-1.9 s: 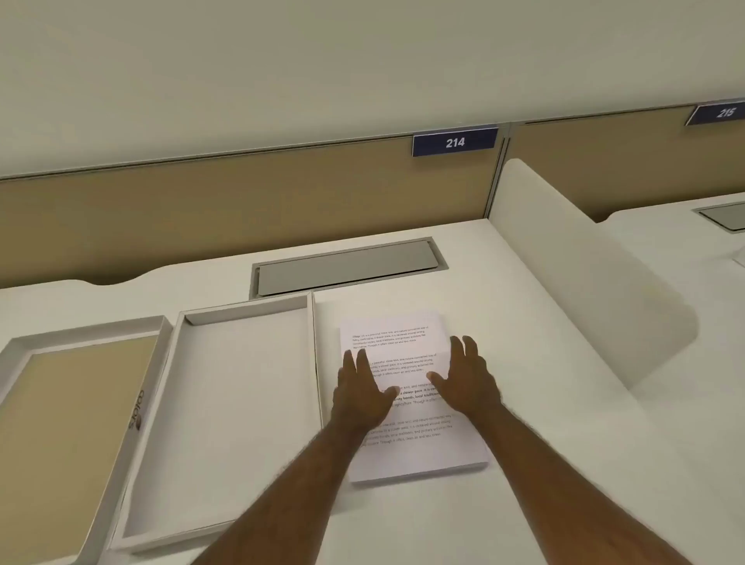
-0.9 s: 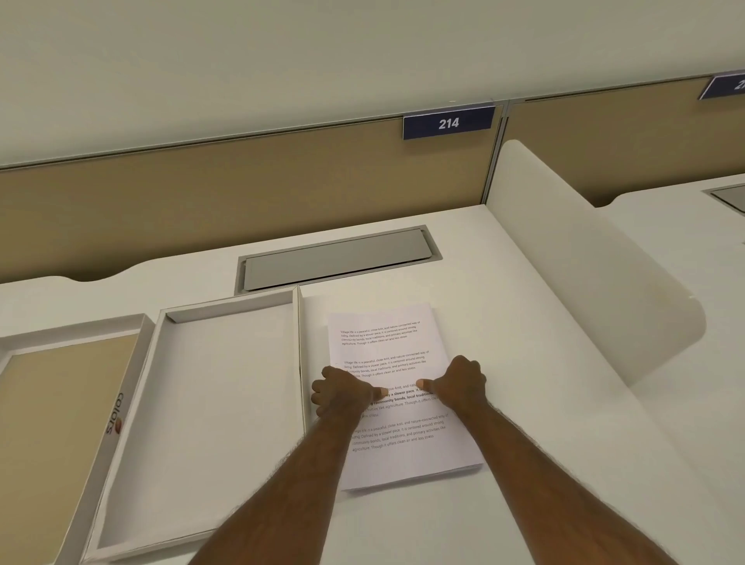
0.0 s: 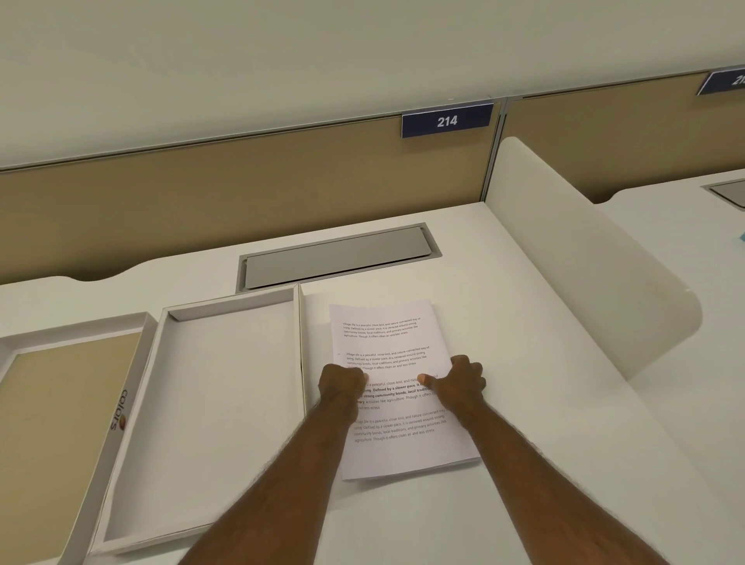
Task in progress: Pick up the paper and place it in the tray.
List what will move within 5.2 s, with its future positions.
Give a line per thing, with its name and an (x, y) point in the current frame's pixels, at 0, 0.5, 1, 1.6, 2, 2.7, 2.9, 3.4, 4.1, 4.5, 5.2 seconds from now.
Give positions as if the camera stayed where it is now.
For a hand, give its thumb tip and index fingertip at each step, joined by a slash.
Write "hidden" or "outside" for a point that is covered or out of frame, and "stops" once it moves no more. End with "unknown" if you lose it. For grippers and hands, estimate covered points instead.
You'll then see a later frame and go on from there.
stack of printed paper: (398, 384) (401, 347) (398, 325) (398, 327) (397, 327) (371, 315) (319, 328) (221, 369) (226, 384) stops
left hand: (365, 381)/(355, 374) (365, 352)/(352, 340) (356, 318)/(336, 304) (343, 335)/(335, 314) (346, 344)/(340, 321) (314, 321)/(318, 310) (259, 334)/(265, 324) (164, 382)/(175, 373) (169, 399)/(176, 396) (178, 415)/(164, 389) (185, 388)/(176, 361)
right hand: (420, 376)/(454, 363) (431, 332)/(452, 326) (439, 318)/(456, 302) (446, 332)/(462, 309) (444, 336)/(465, 303) (417, 301)/(422, 289) (366, 308)/(370, 299) (265, 350)/(270, 342) (264, 367)/(275, 357) (251, 373)/(277, 358) (236, 364)/(259, 334)

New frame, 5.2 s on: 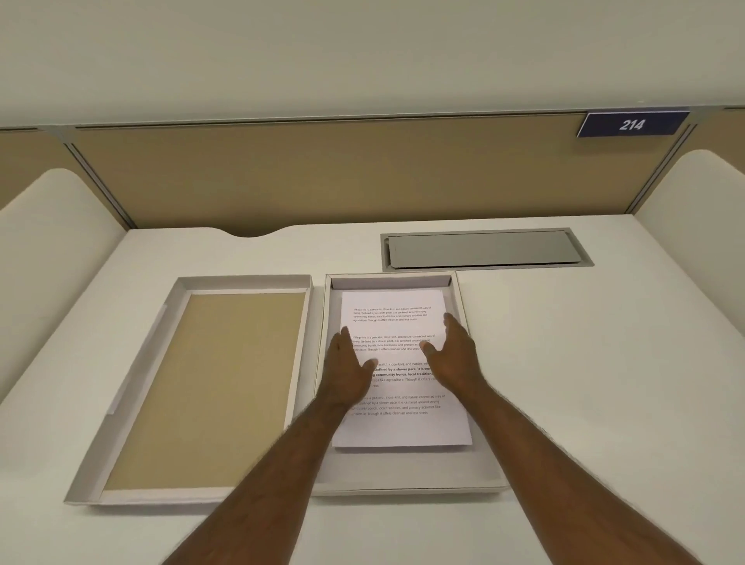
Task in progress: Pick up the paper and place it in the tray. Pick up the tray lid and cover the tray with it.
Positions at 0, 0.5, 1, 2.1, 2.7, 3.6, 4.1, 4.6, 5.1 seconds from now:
green and white tray lid: (215, 382) (215, 382) (215, 382) (215, 382) (215, 382) (228, 379) (237, 292) (278, 243) (325, 184)
left hand: (374, 354)/(361, 327) (388, 362)/(361, 322) (385, 320)/(370, 287) (367, 330)/(354, 301) (224, 415)/(191, 384) (89, 458)/(108, 424) (117, 390)/(135, 354) (233, 348)/(228, 295) (368, 348)/(354, 296)
right hand: (423, 341)/(441, 315) (397, 422)/(419, 339) (408, 448)/(423, 366) (388, 385)/(408, 331) (290, 411)/(318, 346) (286, 419)/(294, 369) (332, 336)/(318, 292) (350, 258)/(365, 233) (293, 243)/(322, 216)

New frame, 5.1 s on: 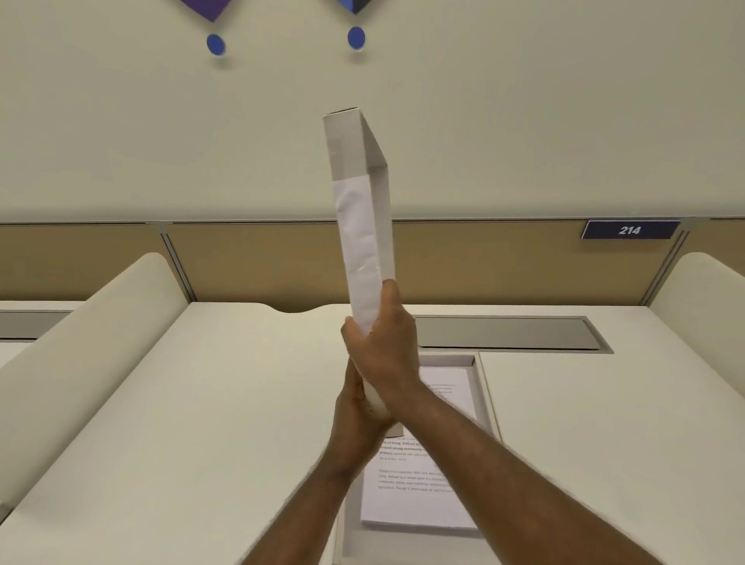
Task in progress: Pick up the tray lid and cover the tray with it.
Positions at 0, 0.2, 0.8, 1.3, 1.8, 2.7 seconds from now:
green and white tray lid: (370, 274) (373, 282) (410, 340) (422, 398) (424, 416) (426, 446)
left hand: (405, 409)/(392, 365) (360, 377)/(347, 345) (332, 364)/(333, 346) (352, 403)/(346, 392) (351, 415)/(349, 401) (370, 449)/(352, 416)
right hand: (349, 319)/(373, 299) (395, 320)/(414, 299) (487, 342)/(476, 334) (494, 384)/(498, 376) (498, 405)/(500, 394) (473, 432)/(482, 407)

